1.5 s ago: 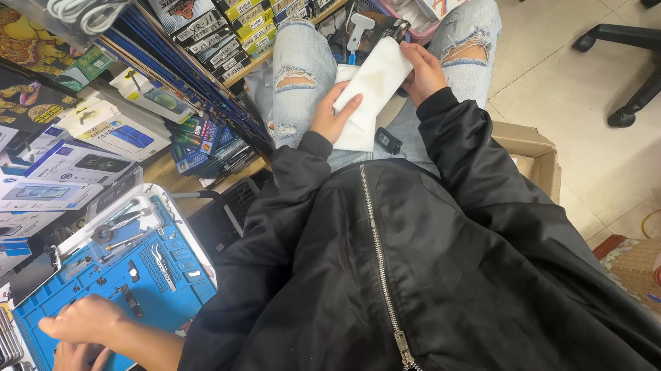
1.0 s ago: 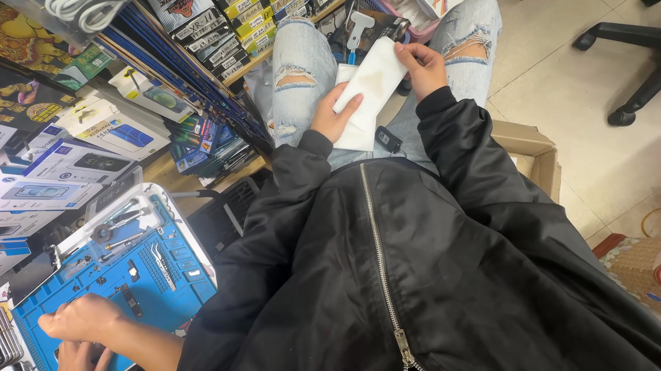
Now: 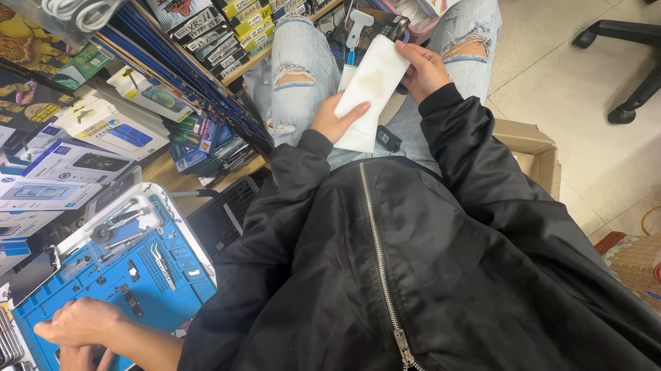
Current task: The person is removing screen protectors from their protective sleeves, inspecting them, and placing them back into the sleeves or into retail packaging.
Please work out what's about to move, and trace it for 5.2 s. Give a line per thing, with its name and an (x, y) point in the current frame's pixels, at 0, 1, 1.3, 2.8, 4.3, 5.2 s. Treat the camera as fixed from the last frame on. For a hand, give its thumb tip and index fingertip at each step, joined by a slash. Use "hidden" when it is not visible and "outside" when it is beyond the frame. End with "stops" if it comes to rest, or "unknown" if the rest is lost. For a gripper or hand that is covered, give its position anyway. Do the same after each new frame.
white protective sleeve: (372, 82) (362, 75) (356, 72) (342, 84) (341, 92) (344, 93)
screen protector with gold logo: hidden (431, 28) (439, 21) (363, 50) (367, 52) (370, 56)
left hand: (367, 105)/(367, 96) (350, 92)/(349, 87) (345, 90)/(344, 85) (340, 85)/(343, 77) (351, 81)/(349, 81) (346, 88)/(350, 81)
right hand: (398, 44)/(397, 52) (463, 14)/(451, 17) (478, 13)/(456, 11) (366, 76)/(356, 48) (363, 73)/(347, 87) (358, 89)/(338, 75)

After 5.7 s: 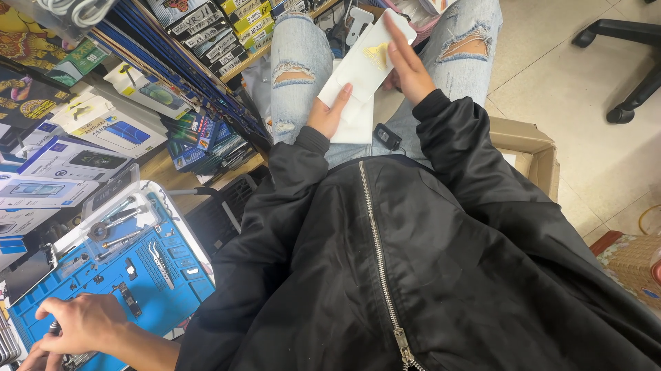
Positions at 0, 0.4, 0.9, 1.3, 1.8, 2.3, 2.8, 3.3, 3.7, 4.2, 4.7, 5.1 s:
white protective sleeve: (349, 87) (342, 88) (340, 88) (342, 85) (333, 88) (336, 88) (344, 88) (344, 91) (346, 88) (351, 89) (358, 112) (359, 127)
screen protector with gold logo: (376, 55) (367, 48) (366, 45) (368, 46) (355, 40) (358, 40) (371, 47) (372, 48) (373, 50) (377, 48) (369, 73) (365, 84)
left hand: (349, 87)/(351, 80) (344, 84)/(346, 74) (341, 82)/(344, 75) (343, 83)/(344, 75) (335, 79)/(337, 71) (337, 80)/(338, 73) (345, 85)/(347, 78) (346, 85)/(350, 78) (346, 86)/(347, 78) (353, 89)/(353, 83) (340, 78)/(342, 78) (347, 82)/(359, 79)
right hand: (391, 43)/(386, 15) (374, 61)/(363, 37) (372, 66)/(352, 76) (396, 40)/(398, 10) (361, 87)/(342, 82) (361, 85)/(347, 88) (382, 50)/(396, 9) (362, 87)/(343, 79) (392, 43)/(392, 18) (388, 49)/(385, 34) (377, 66)/(370, 51) (371, 75)/(363, 64)

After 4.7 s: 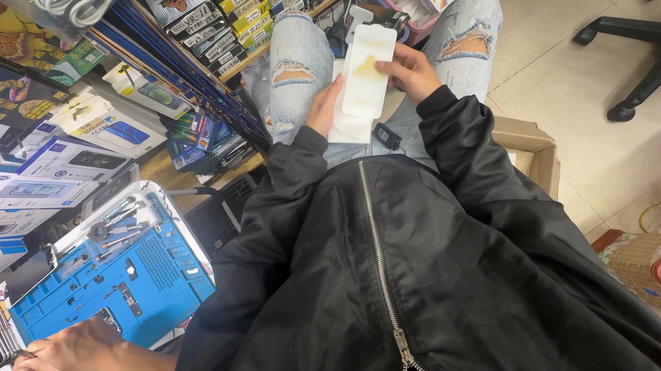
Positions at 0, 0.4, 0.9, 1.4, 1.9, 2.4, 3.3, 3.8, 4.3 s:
white protective sleeve: (357, 111) (359, 126) (360, 114) (361, 113) (360, 114) (360, 113) (363, 86) (427, 32) (512, 142)
screen protector with gold logo: (369, 71) (365, 82) (400, 30) (395, 27) (376, 55) (371, 60) hidden hidden hidden
left hand: (340, 77)/(341, 77) (347, 81)/(359, 77) (358, 92)/(364, 91) (357, 92)/(361, 97) (355, 88)/(362, 91) (354, 87)/(360, 94) (350, 87)/(356, 86) stops
right hand: (377, 64)/(370, 50) (371, 73)/(362, 63) (415, 29)/(419, 20) (409, 30)/(420, 8) (386, 52)/(391, 24) (382, 55)/(381, 46) (366, 80)/(363, 57) (437, 25)/(443, 11) (514, 143)/(509, 151)

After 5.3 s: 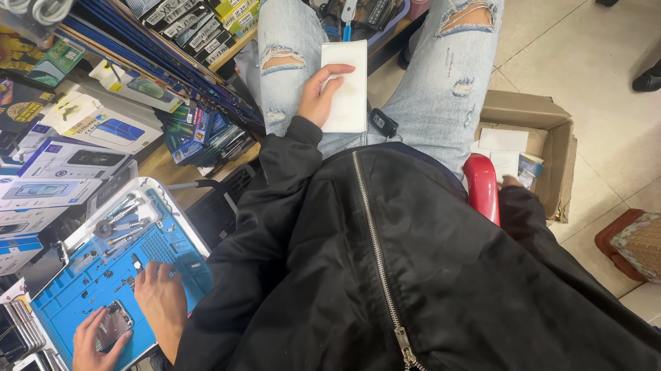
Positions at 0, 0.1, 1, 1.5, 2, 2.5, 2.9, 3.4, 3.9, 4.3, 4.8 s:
white protective sleeve: (345, 87) (345, 87) (352, 89) (362, 55) (366, 60) (364, 64) (367, 57) (368, 59) (368, 70) (365, 71) (359, 63)
screen protector with gold logo: hidden hidden hidden hidden hidden hidden hidden (404, 12) (413, 11) (433, 6) (430, 14)
left hand: (340, 78)/(353, 72) (339, 82)/(352, 71) (351, 83)/(349, 69) (348, 77)/(347, 64) (353, 82)/(355, 71) (354, 83)/(354, 71) (355, 84)/(356, 73) (356, 86)/(358, 75) (352, 85)/(359, 76) (345, 79)/(353, 71) (344, 77)/(353, 68)
right hand: (513, 159)/(510, 155) (514, 158)/(511, 153) (357, 47)/(367, 62) (384, 21)/(384, 15) (394, 18)/(396, 23) (385, 26)/(383, 30) (393, 21)/(395, 20) (417, 0)/outside outside outside outside

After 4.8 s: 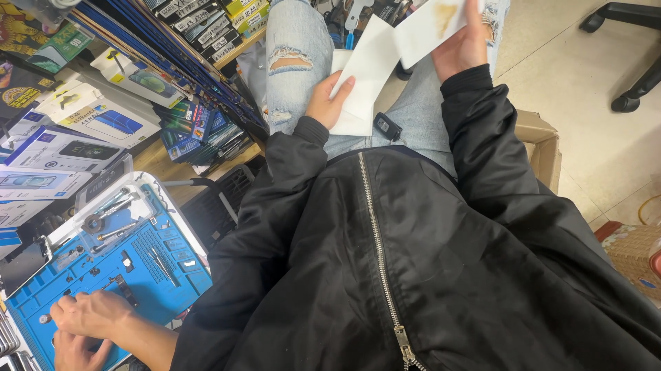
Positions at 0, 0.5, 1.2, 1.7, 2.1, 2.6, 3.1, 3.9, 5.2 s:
white protective sleeve: (367, 66) (363, 93) (360, 88) (355, 83) (351, 83) (357, 80) (350, 77) stops
screen protector with gold logo: (438, 23) (403, 44) (391, 44) (381, 44) (377, 41) (384, 41) (374, 31) (380, 37) (368, 31)
right hand: outside (424, 11)/(415, 9) (390, 33)/(409, 1) (374, 52)/(371, 16) (364, 82)/(345, 67) (394, 30)/(375, 19) (376, 54)/(360, 38) (401, 23)/(388, 10) (379, 51)/(367, 67)

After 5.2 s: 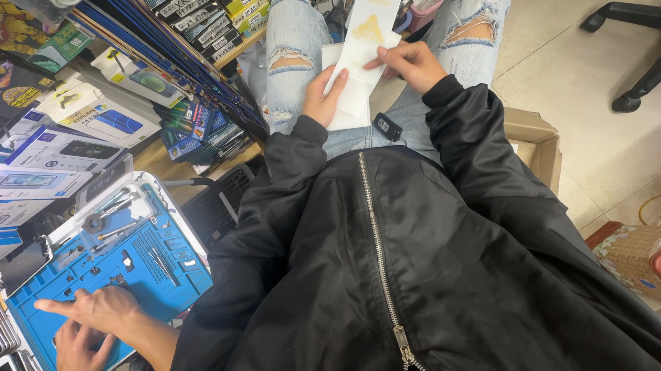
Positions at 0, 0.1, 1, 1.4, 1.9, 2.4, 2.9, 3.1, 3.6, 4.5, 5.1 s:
white protective sleeve: (351, 78) (351, 77) (354, 86) (355, 84) (358, 88) (361, 120) (361, 104) stops
screen protector with gold logo: (369, 31) (372, 32) (381, 41) (383, 41) (386, 40) (371, 63) (395, 34) (406, 21) (404, 19) (392, 33) (374, 46)
left hand: (345, 71)/(352, 63) (347, 73)/(354, 65) (352, 77)/(359, 68) (353, 77)/(360, 70) (355, 79)/(362, 72) (345, 67)/(362, 71) (352, 75)/(361, 83) (356, 80)/(356, 93) (360, 84)/(354, 94) (353, 77)/(356, 87) (351, 75)/(354, 84)
right hand: (379, 51)/(367, 67) (389, 38)/(373, 39) (365, 74)/(350, 72) (393, 32)/(383, 13) (396, 35)/(406, 7) (381, 54)/(387, 48) (411, 21)/(417, 17) (431, 9)/(436, 14) (432, 9)/(435, 5) (404, 25)/(402, 13) (384, 42)/(383, 41)

